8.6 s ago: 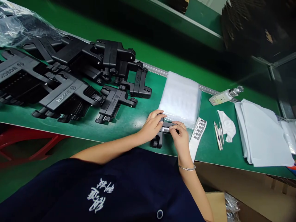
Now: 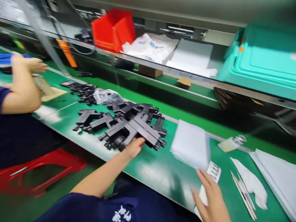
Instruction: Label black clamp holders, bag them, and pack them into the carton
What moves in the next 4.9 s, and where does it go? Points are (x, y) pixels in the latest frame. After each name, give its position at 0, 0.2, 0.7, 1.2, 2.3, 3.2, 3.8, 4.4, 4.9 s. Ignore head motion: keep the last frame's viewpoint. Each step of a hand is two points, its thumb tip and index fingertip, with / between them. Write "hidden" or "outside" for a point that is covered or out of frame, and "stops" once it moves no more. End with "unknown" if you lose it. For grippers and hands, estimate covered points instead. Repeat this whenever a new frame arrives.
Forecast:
black clamp holder: (140, 131) (172, 153) (183, 170) (181, 170) (179, 172) (178, 168) (183, 167) (180, 162) (182, 158)
left hand: (148, 137)/(153, 131) (177, 165)/(182, 158) (179, 160)/(177, 154) (178, 155)/(177, 155) (174, 160)/(174, 152) (174, 155)/(171, 150) (176, 153)/(176, 150) (172, 146)/(173, 145) (172, 140)/(175, 144)
right hand: (187, 182)/(190, 166) (179, 177)/(190, 157) (208, 185)/(201, 176) (200, 185)/(201, 174) (201, 194)/(201, 181) (205, 180)/(200, 174) (200, 177)/(197, 178) (195, 174)/(191, 171) (191, 176)/(196, 163)

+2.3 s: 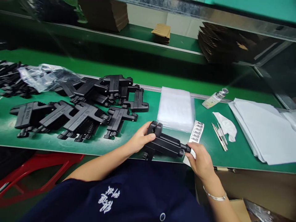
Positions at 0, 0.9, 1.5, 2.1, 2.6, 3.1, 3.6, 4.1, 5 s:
black clamp holder: (164, 143) (163, 140) (168, 137) (165, 133) (166, 129) (173, 146) (179, 141) (172, 140) (161, 132)
white barcode label sheet: (195, 138) (195, 138) (195, 138) (195, 138) (195, 138) (195, 138) (195, 138) (195, 138) (195, 144)
left hand: (156, 135)/(157, 126) (155, 131)/(153, 124) (157, 128)/(159, 123) (152, 121)/(155, 119) (151, 115)/(158, 117) (171, 127)/(171, 124) (160, 150)/(163, 124) (157, 129)/(163, 137) (160, 122)/(157, 114)
right hand: (187, 155)/(186, 144) (190, 144)/(185, 138) (186, 140)/(184, 140) (181, 139)/(178, 137) (176, 144)/(181, 129) (174, 138)/(166, 132) (192, 154)/(192, 132) (186, 141)/(186, 137) (197, 139)/(200, 141)

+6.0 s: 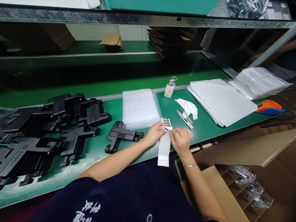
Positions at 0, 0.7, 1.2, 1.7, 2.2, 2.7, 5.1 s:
black clamp holder: (121, 135) (127, 137) (125, 142) (124, 142) (125, 139) (126, 141) (164, 157)
clear plastic bag: hidden hidden hidden hidden hidden (130, 109) (137, 128)
white barcode label sheet: (165, 141) (174, 127) stops
small barcode sticker: (167, 128) (151, 128) (130, 138) (129, 138) (129, 139) (130, 140) hidden
left hand: (168, 132)/(167, 127) (119, 132)/(126, 127) (125, 135)/(129, 130) (125, 136)/(129, 130) (124, 146)/(128, 141) (124, 127)/(128, 124) (142, 130)/(143, 132)
right hand: (173, 132)/(171, 132) (154, 128)/(155, 130) (132, 134)/(134, 137) (132, 134)/(134, 138) (135, 137)/(134, 131) (138, 140)/(134, 130) (170, 152)/(161, 148)

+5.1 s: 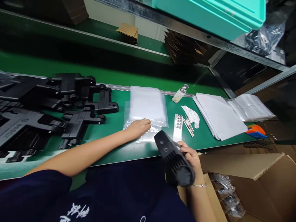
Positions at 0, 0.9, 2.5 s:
black clamp holder: (174, 158) (151, 144) (151, 137)
clear plastic bag: (144, 125) (142, 129) (159, 147)
left hand: (149, 128)/(149, 130) (143, 130)/(139, 134) (145, 140)/(155, 134)
right hand: (180, 154)/(169, 149) (161, 148)/(156, 143) (150, 144)/(143, 139)

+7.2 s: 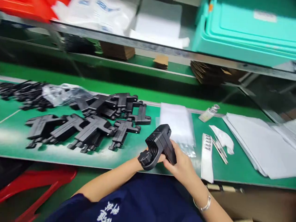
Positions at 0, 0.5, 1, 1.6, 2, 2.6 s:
black clamp holder: (158, 147) (176, 155) (180, 160) (174, 157) (174, 154) (173, 153)
left hand: (162, 155)/(167, 141) (174, 150)/(170, 144) (170, 164)/(176, 152) (168, 159)/(165, 144) (167, 155)/(165, 141) (166, 148)/(163, 137)
right hand: (166, 158)/(168, 139) (197, 159)/(191, 154) (195, 167)/(193, 158) (193, 167)/(192, 157) (197, 167)/(192, 158) (194, 167)/(191, 158)

